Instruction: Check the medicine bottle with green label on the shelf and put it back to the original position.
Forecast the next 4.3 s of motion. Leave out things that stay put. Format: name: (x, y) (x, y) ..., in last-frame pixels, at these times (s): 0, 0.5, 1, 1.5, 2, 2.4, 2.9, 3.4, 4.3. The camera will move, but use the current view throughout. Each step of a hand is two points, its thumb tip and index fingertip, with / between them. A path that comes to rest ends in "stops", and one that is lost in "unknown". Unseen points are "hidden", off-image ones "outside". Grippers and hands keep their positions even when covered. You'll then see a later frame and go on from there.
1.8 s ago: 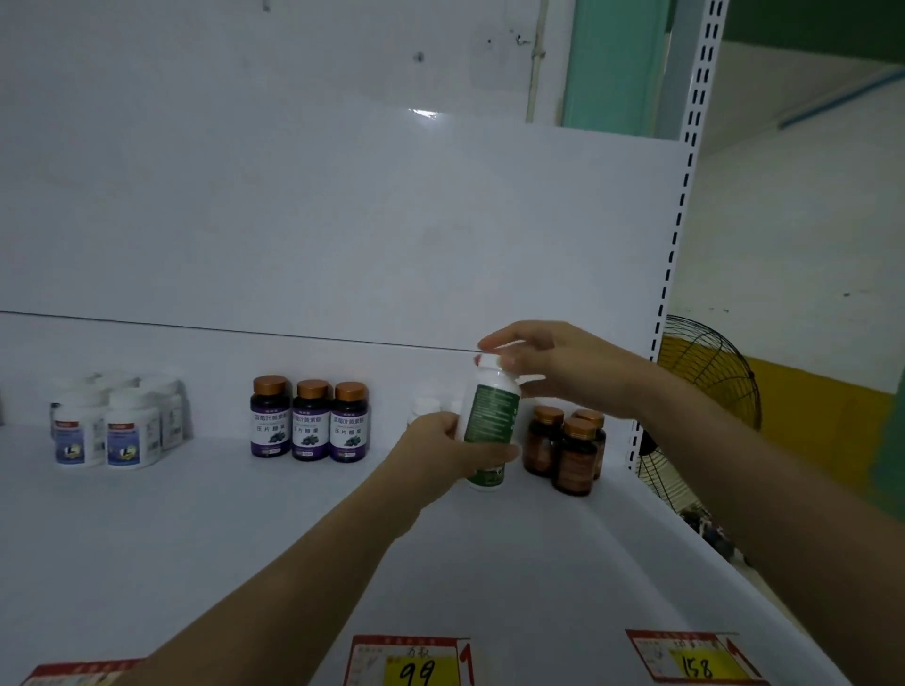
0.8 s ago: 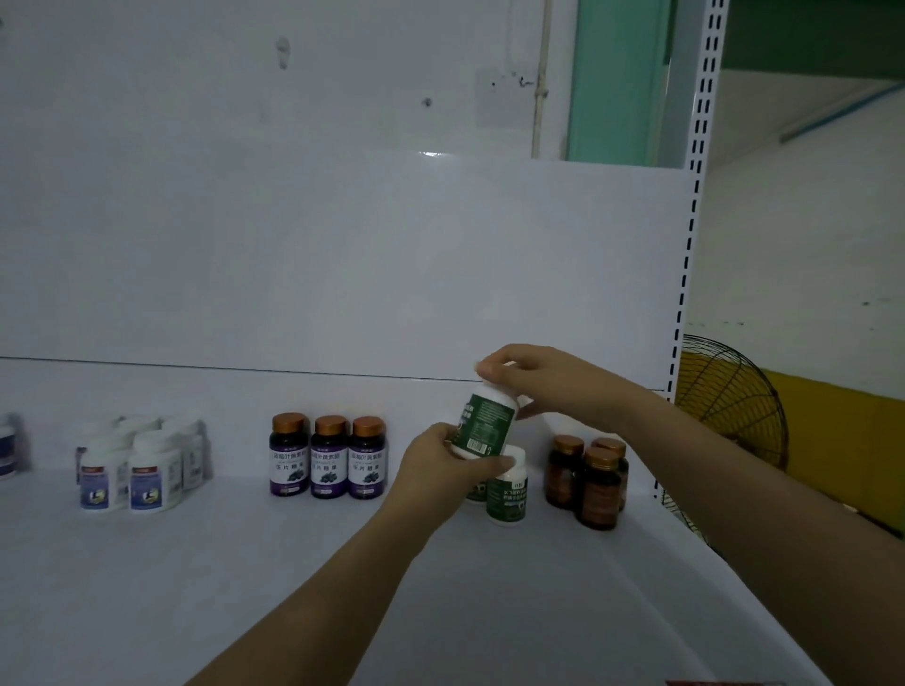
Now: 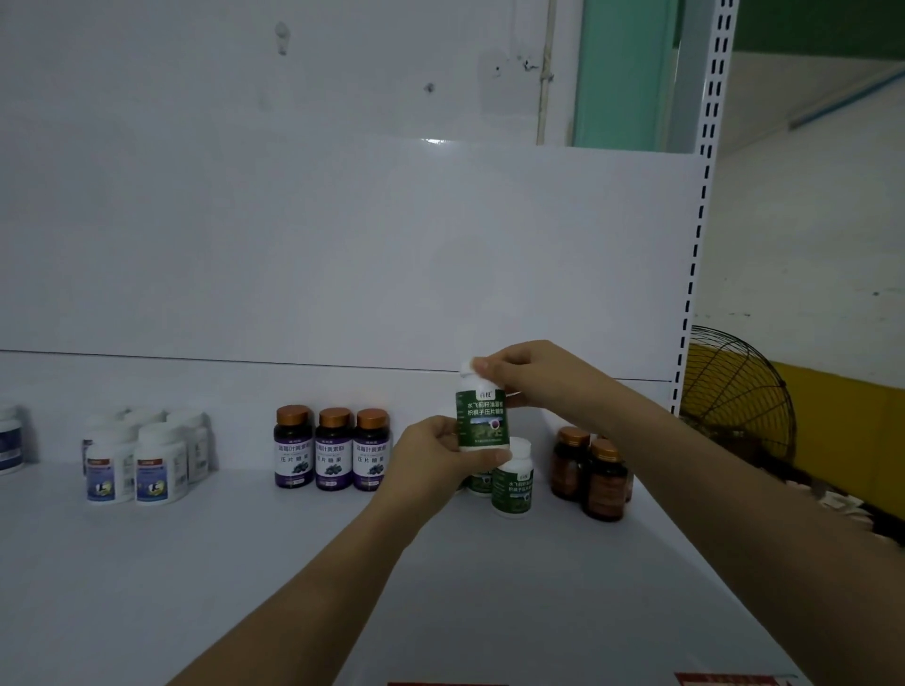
white medicine bottle with green label: (481, 410) (457, 353) (480, 345) (490, 393) (483, 399) (537, 408) (547, 422) (553, 457) (581, 448)
left hand: (507, 451)/(481, 427) (453, 380)/(438, 327) (493, 348)/(479, 381) (508, 402)/(499, 429) (501, 458)/(479, 420) (536, 476)/(509, 460) (559, 537)/(488, 498) (564, 540)/(493, 501) (640, 540)/(566, 501)
right hand: (469, 360)/(471, 381) (455, 378)/(470, 319) (469, 295)/(481, 324) (473, 348)/(485, 373) (480, 364)/(477, 353) (523, 365)/(534, 373) (532, 392)/(536, 383) (529, 414)/(534, 423) (586, 460)/(609, 458)

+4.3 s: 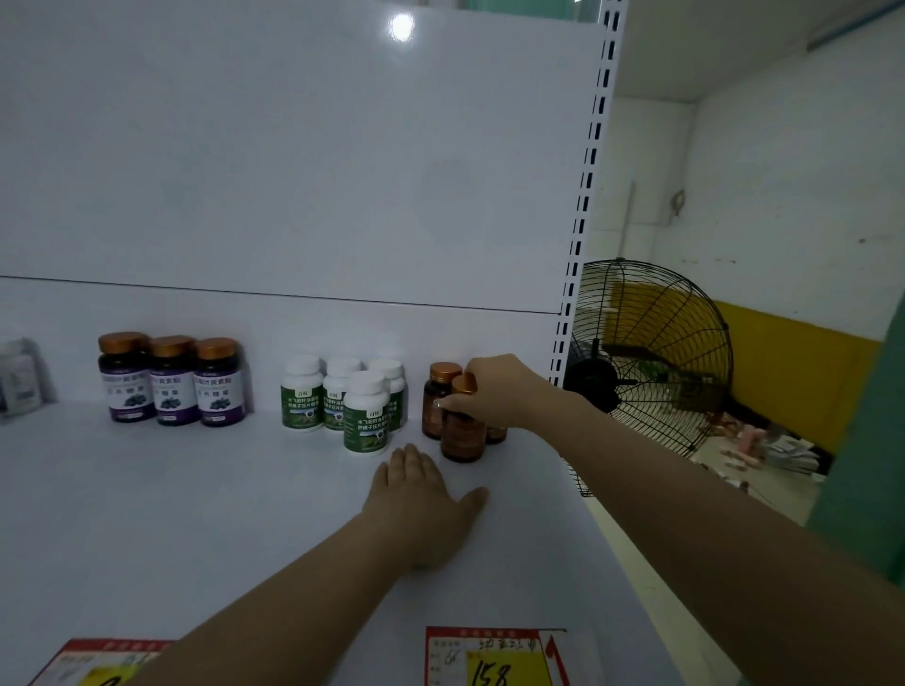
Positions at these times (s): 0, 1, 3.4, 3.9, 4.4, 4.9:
brown medicine bottle with orange cap: (464, 420) (473, 343) (473, 408) (468, 349) (482, 365) (470, 344)
left hand: (481, 483)/(423, 440) (502, 407)/(491, 377) (410, 324)/(455, 350) (431, 372)/(450, 364) (501, 422)/(481, 387) (494, 394)/(462, 356)
right hand: (438, 398)/(471, 396) (486, 309)/(458, 294) (492, 370)/(482, 384) (472, 316)/(472, 337) (457, 299)/(489, 334) (456, 309)/(464, 314)

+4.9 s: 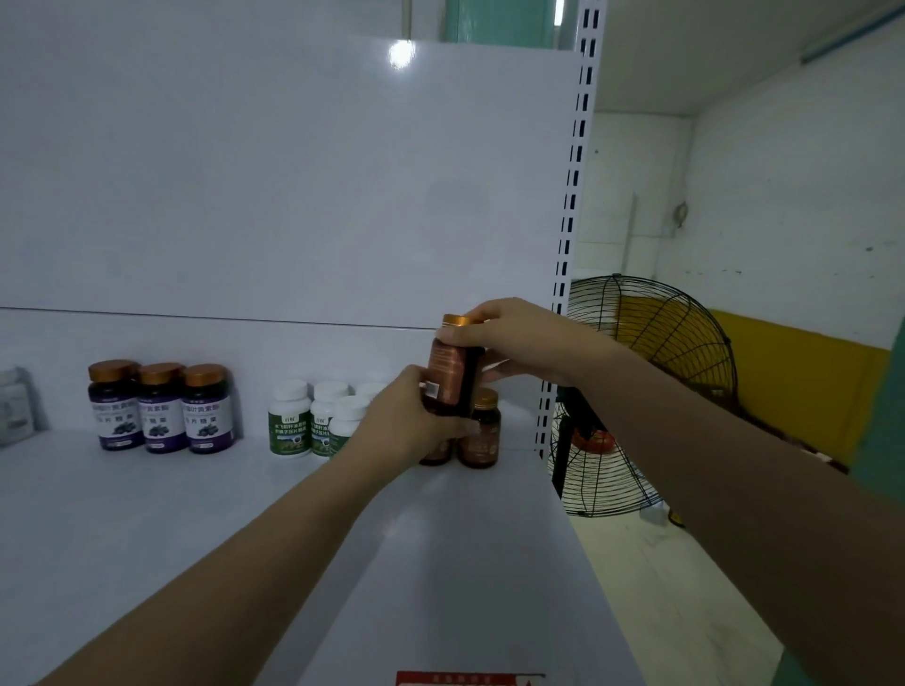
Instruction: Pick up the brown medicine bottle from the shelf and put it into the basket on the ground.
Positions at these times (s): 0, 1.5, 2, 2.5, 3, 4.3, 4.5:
brown medicine bottle with orange cap: (452, 368) outside hidden hidden outside outside outside
left hand: (476, 419)/(445, 379) outside unknown
right hand: (436, 333)/(447, 337) outside unknown

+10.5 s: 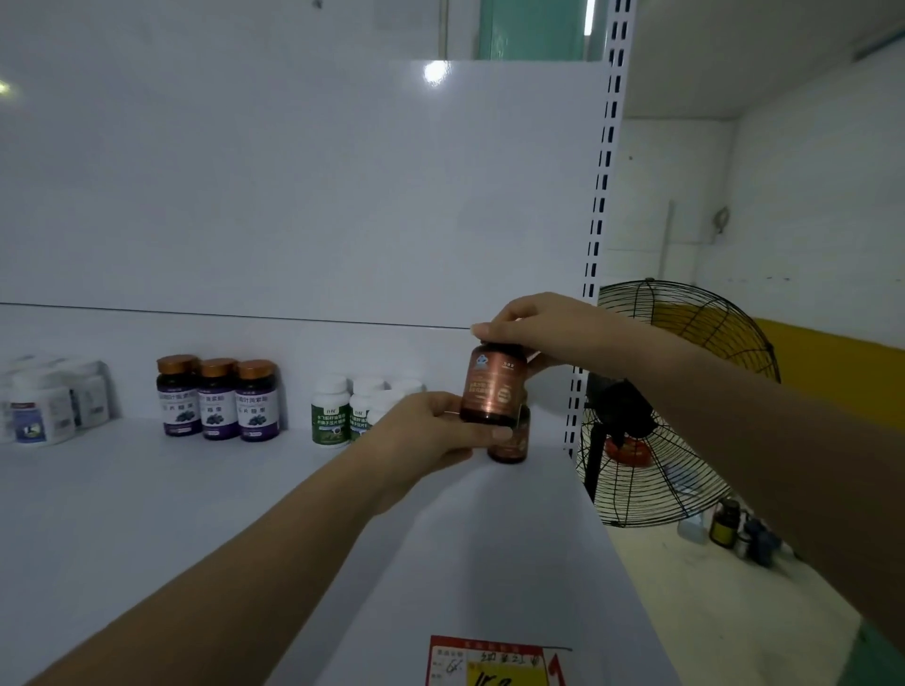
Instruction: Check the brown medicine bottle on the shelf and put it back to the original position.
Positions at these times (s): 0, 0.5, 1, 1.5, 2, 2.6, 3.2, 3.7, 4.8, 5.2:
brown medicine bottle with orange cap: (495, 378) (492, 371) (481, 370) (460, 366) (459, 374) (483, 326) (491, 359) (502, 335) (452, 406) (452, 414)
left hand: (506, 437)/(497, 411) (507, 421)/(466, 385) (506, 420)/(468, 388) (498, 420)/(467, 388) (492, 427)/(479, 395) (485, 366)/(469, 297) (512, 326)/(499, 410) (523, 405)/(501, 372) (488, 488)/(435, 456) (488, 500)/(439, 456)
right hand: (472, 328)/(482, 340) (474, 315)/(483, 329) (465, 318)/(480, 344) (457, 320)/(443, 314) (462, 331)/(447, 311) (468, 360)/(477, 292) (483, 332)/(500, 361) (497, 308)/(495, 298) (458, 387)/(469, 377) (468, 396)/(480, 398)

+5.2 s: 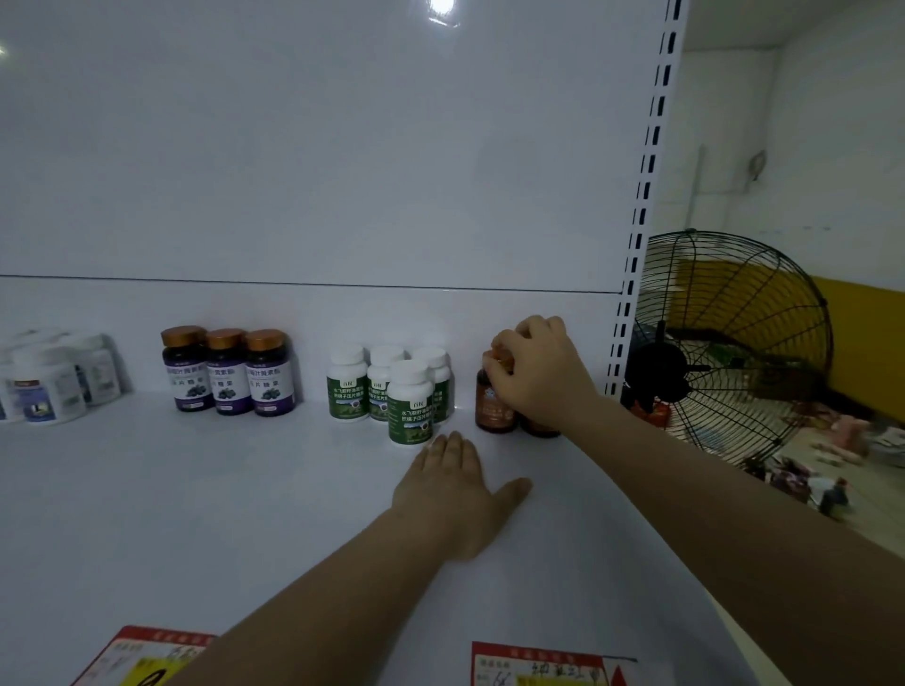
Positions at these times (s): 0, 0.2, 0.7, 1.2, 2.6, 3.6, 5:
brown medicine bottle with orange cap: (540, 417) (543, 402) (555, 355) (579, 358) (585, 350) (594, 337) (587, 329)
left hand: (524, 479)/(466, 430) (524, 475)/(467, 429) (558, 438)/(522, 430) (576, 417)/(555, 391) (585, 407)/(569, 379) (606, 390)/(534, 343) (574, 291)/(552, 366)
right hand: (497, 365)/(510, 367) (529, 357)/(538, 350) (522, 309)/(539, 297) (530, 291)/(549, 307) (557, 293)/(536, 286) (552, 287)/(535, 296) (554, 297)/(566, 339)

